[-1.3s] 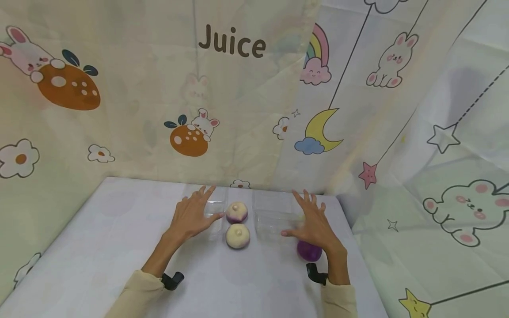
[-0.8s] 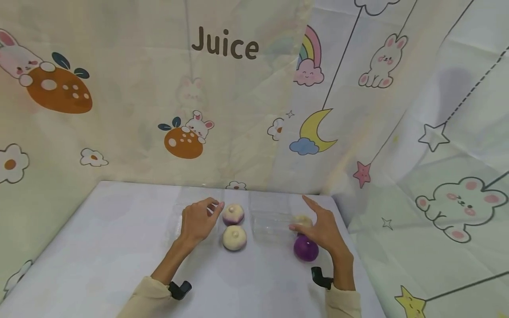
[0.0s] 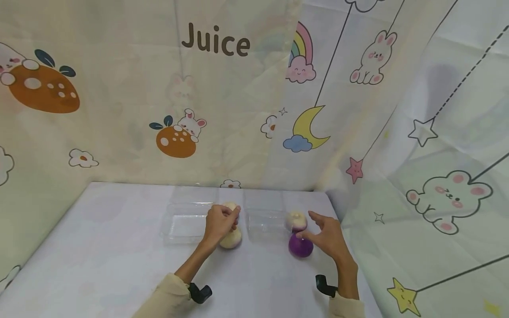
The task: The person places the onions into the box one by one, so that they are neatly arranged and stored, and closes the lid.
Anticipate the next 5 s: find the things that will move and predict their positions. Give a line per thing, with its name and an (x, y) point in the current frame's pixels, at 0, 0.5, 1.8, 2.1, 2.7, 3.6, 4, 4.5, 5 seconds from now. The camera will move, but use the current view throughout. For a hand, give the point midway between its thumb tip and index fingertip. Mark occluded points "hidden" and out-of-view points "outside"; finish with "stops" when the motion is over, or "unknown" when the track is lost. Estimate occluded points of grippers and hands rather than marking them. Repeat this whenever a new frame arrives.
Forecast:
purple onion: (301, 246) (301, 246) (301, 244) (302, 244) (302, 244) (305, 245) (308, 245) stops
left hand: (239, 215) (248, 217) (250, 225) (249, 228) (250, 235) stops
right hand: (305, 225) (306, 233) (303, 244) (303, 244) (305, 244) (308, 244) (310, 245) (312, 245) (315, 244)

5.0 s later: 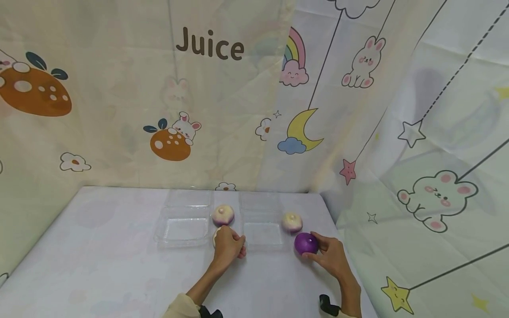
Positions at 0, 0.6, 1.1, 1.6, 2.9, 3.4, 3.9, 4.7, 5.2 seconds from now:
purple onion: (306, 245) (307, 244) (306, 241) (304, 238) (298, 234) (294, 233) (290, 232) (284, 232) (280, 231)
right hand: (310, 245) (311, 245) (310, 243) (308, 240) (301, 235) (296, 234) (293, 233) (286, 233) (281, 232)

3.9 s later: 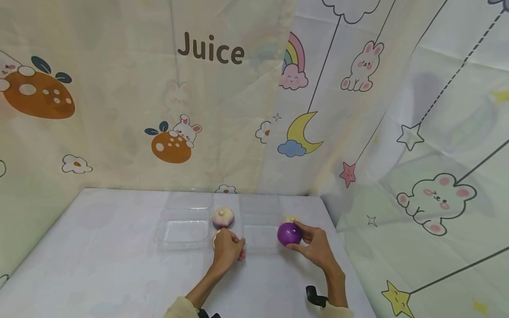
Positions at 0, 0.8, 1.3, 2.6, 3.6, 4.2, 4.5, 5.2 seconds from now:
purple onion: (289, 234) (284, 235) (279, 233) (268, 233) (263, 234) (259, 234) (257, 235) (254, 235)
right hand: (292, 236) (286, 235) (281, 234) (270, 234) (264, 235) (261, 235) (259, 235) (255, 234)

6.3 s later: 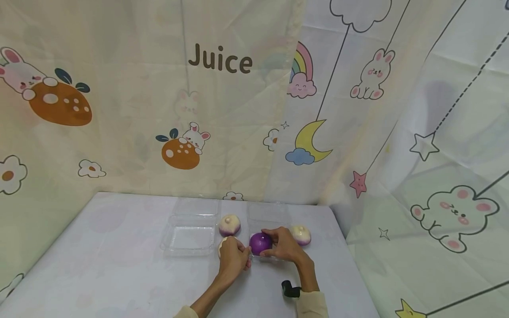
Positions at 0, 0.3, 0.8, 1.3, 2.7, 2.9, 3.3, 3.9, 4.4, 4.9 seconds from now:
right hand: (262, 244) (262, 244) (264, 243) (268, 240) (282, 235) (283, 235) (287, 234) (296, 232) (301, 230) (305, 230)

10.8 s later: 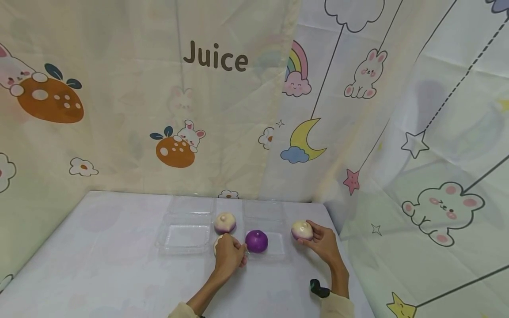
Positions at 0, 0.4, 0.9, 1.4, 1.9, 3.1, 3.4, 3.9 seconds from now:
cream and purple onion: (302, 231) (302, 231) (299, 231) (296, 230) (295, 230) (288, 232) stops
right hand: (305, 232) (305, 232) (303, 231) (300, 231) (297, 231) (290, 233) stops

